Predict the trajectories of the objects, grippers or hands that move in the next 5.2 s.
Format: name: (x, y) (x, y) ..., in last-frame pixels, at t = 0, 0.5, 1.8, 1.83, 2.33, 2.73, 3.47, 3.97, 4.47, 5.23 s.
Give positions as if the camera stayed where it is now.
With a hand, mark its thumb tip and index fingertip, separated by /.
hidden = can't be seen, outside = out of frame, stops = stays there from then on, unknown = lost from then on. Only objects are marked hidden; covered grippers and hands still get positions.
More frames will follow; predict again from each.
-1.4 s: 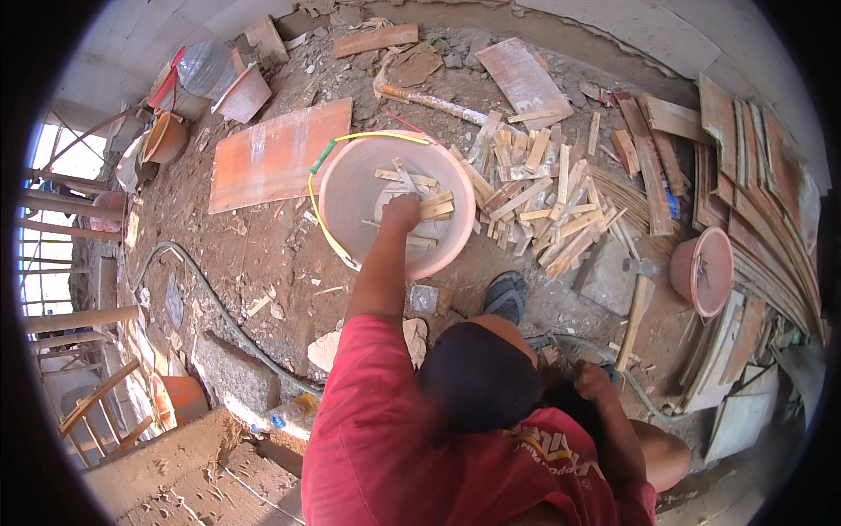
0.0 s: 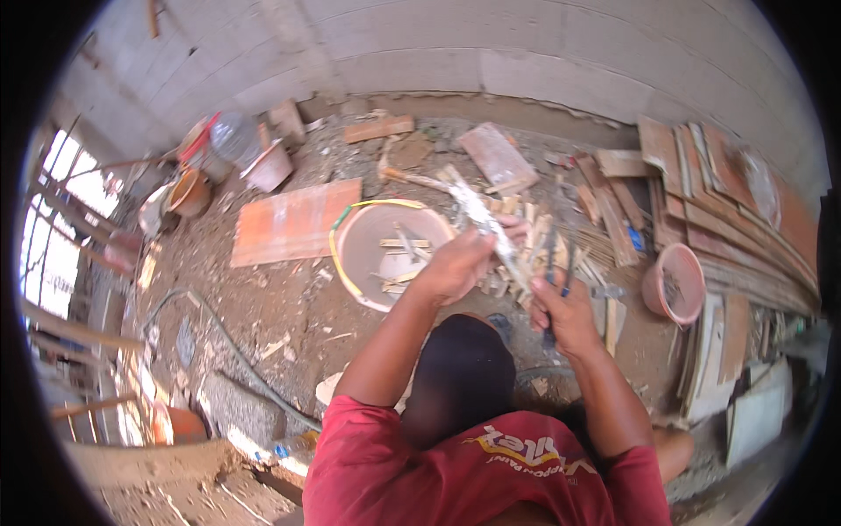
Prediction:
hammer with wooden handle: (614, 320) (614, 320) (615, 329) (617, 328) (617, 325) (611, 334) (617, 333) (618, 313) (646, 280) (646, 280)
long dark metal pincers: (556, 279) (580, 300) (580, 359) (580, 359) (580, 359) (580, 359) (580, 359) (580, 359) (553, 377) (558, 360)
pale paint-stained wood strip: (488, 227) (528, 276) (570, 303) (573, 303) (575, 308) (571, 312) (572, 311) (544, 290) (554, 246) (538, 201)
left hand: (492, 236)/(511, 229) (509, 285)/(500, 266) (564, 306)/(555, 312) (565, 308)/(557, 314) (570, 310)/(556, 319) (566, 314)/(550, 322) (570, 313)/(555, 322) (544, 297)/(537, 302) (545, 261)/(541, 258) (521, 228)/(528, 204)
right hand: (541, 280)/(539, 285) (568, 271)/(580, 279) (607, 333)/(606, 336) (608, 331)/(606, 334) (603, 344)/(615, 332) (597, 352)/(611, 339) (597, 347)/(610, 339) (615, 323)/(624, 319) (550, 386)/(563, 383) (560, 348)/(559, 348)

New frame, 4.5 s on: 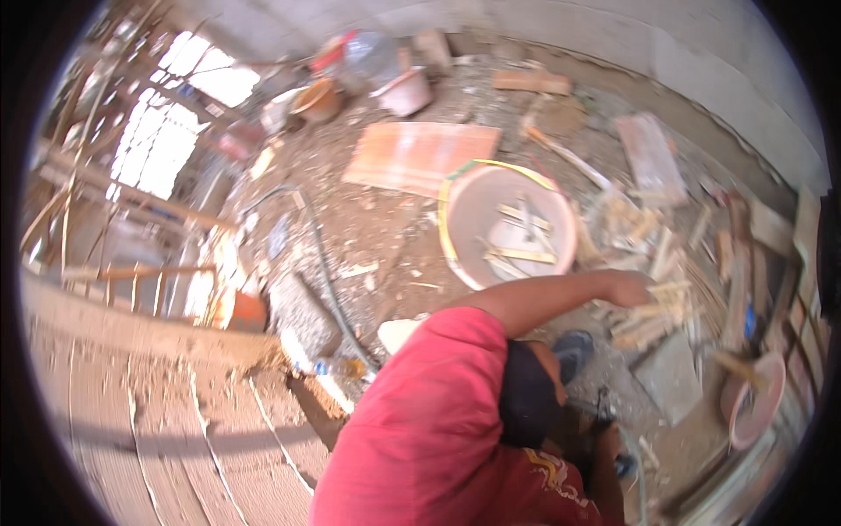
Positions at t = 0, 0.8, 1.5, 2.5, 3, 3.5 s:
long dark metal pincers: (603, 418) (612, 412) (625, 402) (616, 391) (615, 403) (680, 433)
pale paint-stained wood strip: (664, 288) (660, 242) (665, 251) (671, 243) (674, 249) (692, 293)
left hand: (647, 303)/(646, 294) (629, 270)/(648, 240) (635, 276)/(653, 246) (636, 258)/(654, 233) (640, 269)/(654, 240) (668, 309)/(671, 288)
right hand: (598, 423)/(612, 425) (625, 392)/(625, 390) (648, 364)/(651, 339) (642, 373)/(644, 354) (645, 377)/(652, 342) (660, 429)/(671, 372)

